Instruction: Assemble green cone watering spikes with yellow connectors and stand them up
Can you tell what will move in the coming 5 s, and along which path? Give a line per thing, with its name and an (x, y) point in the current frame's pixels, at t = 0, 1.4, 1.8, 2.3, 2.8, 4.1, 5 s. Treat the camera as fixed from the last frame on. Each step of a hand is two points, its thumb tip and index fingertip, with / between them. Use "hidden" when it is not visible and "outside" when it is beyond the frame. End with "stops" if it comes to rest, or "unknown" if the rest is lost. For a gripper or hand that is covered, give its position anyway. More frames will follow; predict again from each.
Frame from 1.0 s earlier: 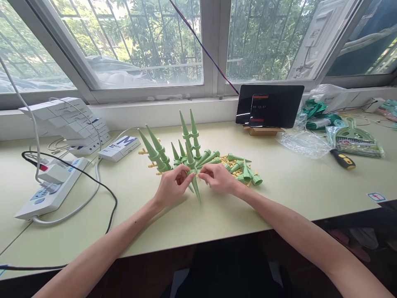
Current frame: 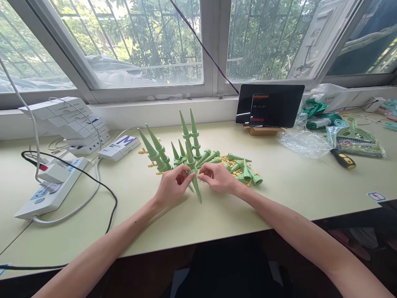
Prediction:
left hand: (194, 175)/(190, 175) (194, 175)/(191, 175) (194, 175)/(191, 173) (197, 177)/(193, 170) (196, 178)/(192, 167) (196, 178)/(191, 169) (198, 179)/(190, 170)

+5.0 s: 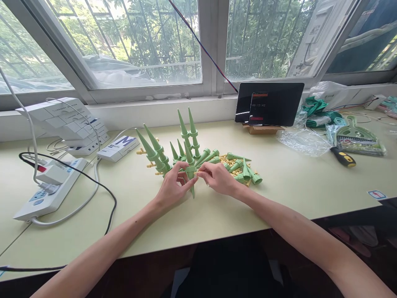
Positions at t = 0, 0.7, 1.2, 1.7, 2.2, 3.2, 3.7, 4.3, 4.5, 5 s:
green cone watering spike: (192, 180) (191, 180) (192, 180) (191, 180) (191, 180) (189, 179) (191, 172) (201, 171) (202, 168) (195, 135)
left hand: (198, 178)/(190, 170) (198, 179)/(190, 171) (198, 179)/(191, 171) (198, 180)/(192, 170) (198, 180)/(191, 171) (192, 168)/(190, 180) (190, 168)/(187, 181) (198, 178)/(192, 189) (201, 186)/(194, 194) (201, 187)/(196, 195)
right hand: (197, 173)/(201, 178) (198, 171)/(205, 180) (199, 171)/(204, 181) (198, 170)/(205, 181) (198, 171)/(205, 182) (199, 166)/(200, 172) (196, 176)/(195, 170) (201, 166)/(203, 171) (204, 160)/(208, 167) (196, 125)/(199, 133)

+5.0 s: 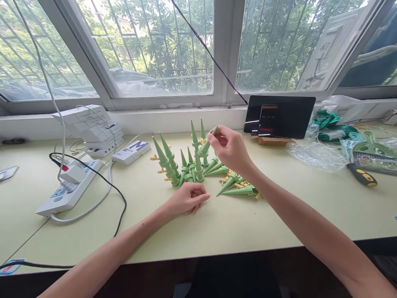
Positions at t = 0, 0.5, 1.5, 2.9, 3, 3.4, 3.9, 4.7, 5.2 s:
green cone watering spike: (207, 143) (193, 137) (192, 135) stops
right hand: (210, 134)/(212, 142) (192, 135)/(200, 140) (195, 146)/(202, 152) (231, 159)/(231, 164) (232, 161)/(232, 167) (224, 170)/(225, 176) (229, 169)/(226, 170) (228, 174)/(222, 170) (224, 176)/(221, 173)

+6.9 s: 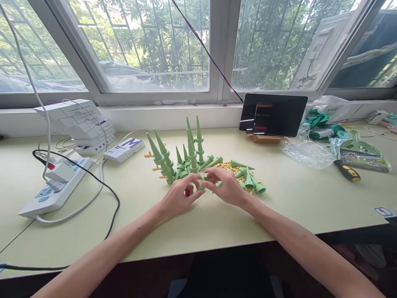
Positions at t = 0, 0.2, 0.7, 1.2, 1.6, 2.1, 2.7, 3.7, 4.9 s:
green cone watering spike: (204, 185) (202, 183) (197, 189) (197, 192) (198, 193) stops
right hand: (203, 184)/(203, 175) (205, 182)/(204, 175) (228, 161)/(226, 163) (233, 160)/(227, 159) (231, 161)/(225, 160) (227, 165)/(226, 164) (228, 165)/(227, 165) (227, 165)/(225, 166) (224, 164)/(227, 165)

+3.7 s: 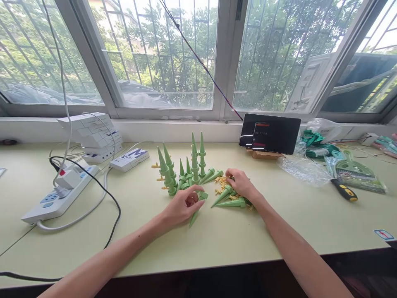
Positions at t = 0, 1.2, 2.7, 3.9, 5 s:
left hand: (204, 202)/(205, 194) (204, 201)/(205, 193) (199, 191)/(197, 195) (200, 191)/(201, 196) (205, 199)/(202, 197)
right hand: (228, 179)/(227, 179) (226, 178)/(228, 179) (208, 196)/(205, 199) (209, 195)/(206, 195) (208, 195)/(206, 195)

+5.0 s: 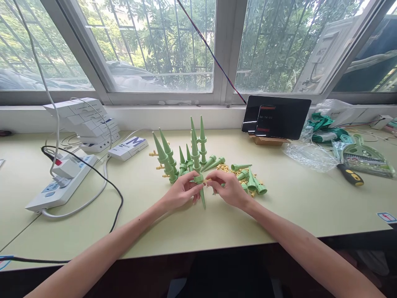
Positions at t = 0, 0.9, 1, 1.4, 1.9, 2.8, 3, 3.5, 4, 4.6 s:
right hand: (208, 182)/(206, 182) (208, 182)/(209, 184) (208, 182)/(210, 185) (208, 183)/(209, 185) (208, 181)/(211, 187) (210, 182)/(215, 191) stops

